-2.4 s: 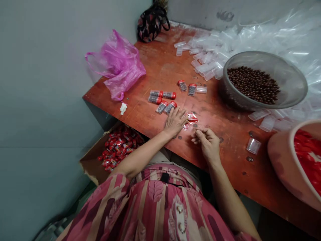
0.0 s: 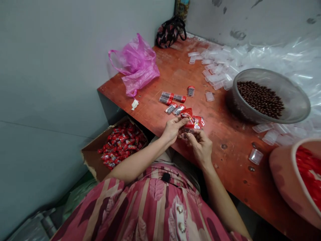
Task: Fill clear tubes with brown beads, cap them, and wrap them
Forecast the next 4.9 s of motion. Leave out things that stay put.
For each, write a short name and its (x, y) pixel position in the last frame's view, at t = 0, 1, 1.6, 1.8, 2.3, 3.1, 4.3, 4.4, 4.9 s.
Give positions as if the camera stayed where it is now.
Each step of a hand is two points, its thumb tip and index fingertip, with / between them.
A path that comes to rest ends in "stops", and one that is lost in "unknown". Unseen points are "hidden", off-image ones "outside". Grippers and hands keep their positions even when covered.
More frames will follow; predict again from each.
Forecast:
red-capped tube of brown beads: (189, 133) (204, 131) (188, 128) (186, 128) (186, 126) (185, 125) hidden hidden hidden
red printed wrapper sleeve: (187, 117) (191, 130) (187, 114) (184, 114) (183, 114) (184, 120) hidden hidden hidden
left hand: (191, 118)/(187, 122) (194, 135)/(189, 138) (189, 118)/(187, 123) (190, 118)/(188, 124) (190, 119)/(188, 123) (190, 124)/(187, 128) (197, 123)/(199, 121) (198, 123)/(201, 121) (190, 117)/(186, 122)
right hand: (188, 134)/(189, 132) (195, 127)/(196, 122) (189, 132)/(192, 130) (188, 131)/(190, 129) (188, 133)/(190, 131) (189, 130)/(192, 130) (208, 127)/(207, 130) (208, 123)/(209, 121) (191, 108)/(193, 110)

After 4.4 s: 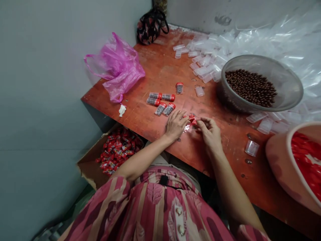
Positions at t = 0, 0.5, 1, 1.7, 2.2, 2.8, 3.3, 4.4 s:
red-capped tube of brown beads: (179, 88) (179, 88) (176, 88) (180, 130) (184, 130) (182, 132) (179, 130) (176, 129)
red printed wrapper sleeve: hidden (176, 121) (163, 118) (169, 118) (174, 118) (177, 118) (176, 117) (175, 123)
left hand: (189, 122)/(192, 119) (179, 119)/(176, 124) (165, 116)/(164, 122) (169, 113)/(169, 119) (177, 115)/(176, 122) (182, 123)/(181, 126) (182, 122)/(183, 126) (181, 132)/(180, 135)
right hand: (198, 122)/(200, 119) (178, 109)/(182, 109) (174, 87)/(179, 90) (178, 135)/(183, 132) (182, 137)/(187, 133) (181, 135)/(184, 132) stops

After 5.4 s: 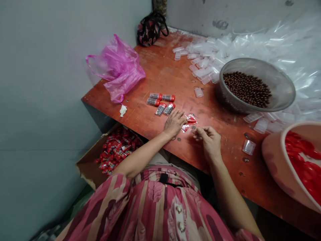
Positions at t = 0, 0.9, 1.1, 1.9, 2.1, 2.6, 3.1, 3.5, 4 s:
red-capped tube of brown beads: (169, 109) (168, 107) (167, 107) (173, 127) (175, 126) (174, 131) (173, 130) (175, 131) (176, 131)
red printed wrapper sleeve: hidden (160, 123) (152, 123) (162, 118) (164, 117) (167, 118) (170, 116) (174, 118) (174, 118)
left hand: (186, 121)/(187, 119) (162, 124)/(161, 129) (156, 121)/(154, 126) (163, 115)/(164, 118) (166, 114)/(166, 118) (174, 120)/(172, 123) (176, 123)/(177, 125) (179, 127)/(179, 130) (177, 125)/(177, 129)
right hand: (198, 128)/(198, 130) (164, 107)/(172, 112) (165, 109)/(169, 109) (173, 132)/(177, 125) (175, 131)/(179, 125) (172, 132)/(179, 124) (174, 132)/(183, 123) (177, 132)/(185, 124) (177, 131)/(185, 125)

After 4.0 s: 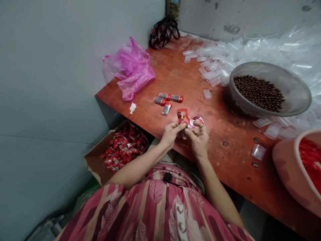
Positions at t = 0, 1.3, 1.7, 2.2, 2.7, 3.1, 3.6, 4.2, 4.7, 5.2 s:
red-capped tube of brown beads: (185, 129) (185, 129) (188, 128) (186, 130) (186, 130) (184, 133) (180, 147) (170, 147) (166, 139) (170, 131)
red printed wrapper sleeve: (183, 117) (187, 117) (188, 116) (188, 117) (188, 117) (187, 120) (181, 133) (168, 134) (162, 128) (167, 124)
left hand: (187, 123)/(185, 128) (183, 119)/(186, 126) (183, 127)/(185, 126) (181, 124)/(183, 126) (181, 126)/(182, 127) (179, 127)/(178, 128) (179, 146)/(180, 147) (165, 141)/(171, 143) (160, 136)/(166, 137) (171, 132)/(174, 132)
right hand: (186, 129)/(193, 124) (186, 130)/(195, 126) (189, 128)/(195, 125) (187, 130)/(194, 125) (186, 130)/(194, 126) (183, 135)/(191, 129) (183, 147)/(190, 140) (171, 152)/(177, 144) (169, 145)/(172, 139) (173, 138)/(176, 133)

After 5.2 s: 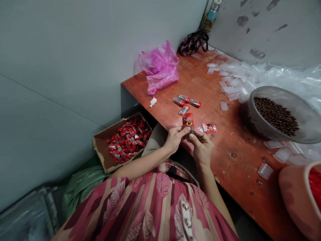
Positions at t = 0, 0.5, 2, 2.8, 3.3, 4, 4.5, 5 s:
red-capped tube of brown beads: (188, 128) (174, 125) hidden hidden hidden hidden hidden hidden
red-capped tube of brown beads: (195, 103) (195, 103) (195, 103) (195, 103) (195, 103) (198, 105) (202, 114) (195, 122)
red printed wrapper sleeve: (188, 121) (173, 121) hidden hidden hidden hidden hidden hidden
red printed wrapper sleeve: hidden hidden hidden hidden (199, 121) (180, 116) (179, 117) (183, 115)
left hand: (191, 128)/(192, 129) (175, 128)/(175, 131) (194, 127)/(196, 126) (195, 126)/(197, 124) (197, 124)/(198, 118) (183, 115)/(180, 120) (181, 112)/(180, 117) (183, 109)/(182, 113)
right hand: (190, 134)/(192, 132) (174, 132)/(180, 127) (207, 127)/(205, 126) (204, 126)/(202, 124) (202, 118)/(205, 115) (195, 103)/(200, 101) (205, 116)/(202, 113) (193, 125)/(197, 126)

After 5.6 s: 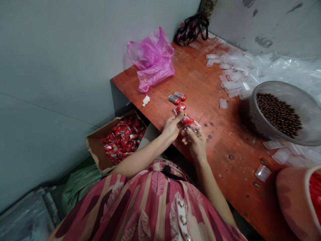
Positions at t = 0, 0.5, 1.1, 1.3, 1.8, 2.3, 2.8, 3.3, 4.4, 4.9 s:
red-capped tube of brown beads: (190, 126) (191, 125) (191, 126) (192, 124) (189, 123) (164, 127) hidden hidden hidden hidden
red-capped tube of brown beads: (180, 108) (180, 108) (180, 108) (180, 108) (180, 108) (180, 108) (180, 108) (180, 108) (185, 111) (185, 129)
red printed wrapper sleeve: (181, 115) (186, 113) (188, 115) (192, 117) (189, 118) (162, 124) hidden hidden hidden hidden
red printed wrapper sleeve: hidden hidden hidden hidden hidden hidden hidden (196, 125) (166, 117) (177, 117)
left hand: (185, 112)/(182, 117) (188, 113)/(185, 116) (195, 121)/(191, 124) (197, 124)/(193, 128) (196, 125)/(191, 129) (162, 130)/(167, 130) (194, 132)/(197, 125) (197, 131)/(201, 127) (167, 113)/(166, 118) (181, 115)/(179, 119)
right hand: (188, 128)/(190, 129) (187, 128)/(191, 128) (187, 128)/(190, 129) (188, 129)/(190, 130) (189, 131)/(192, 130) (176, 138)/(184, 128) (207, 132)/(208, 133) (202, 125)/(204, 123) (182, 113)/(185, 112) (183, 132)/(186, 130)

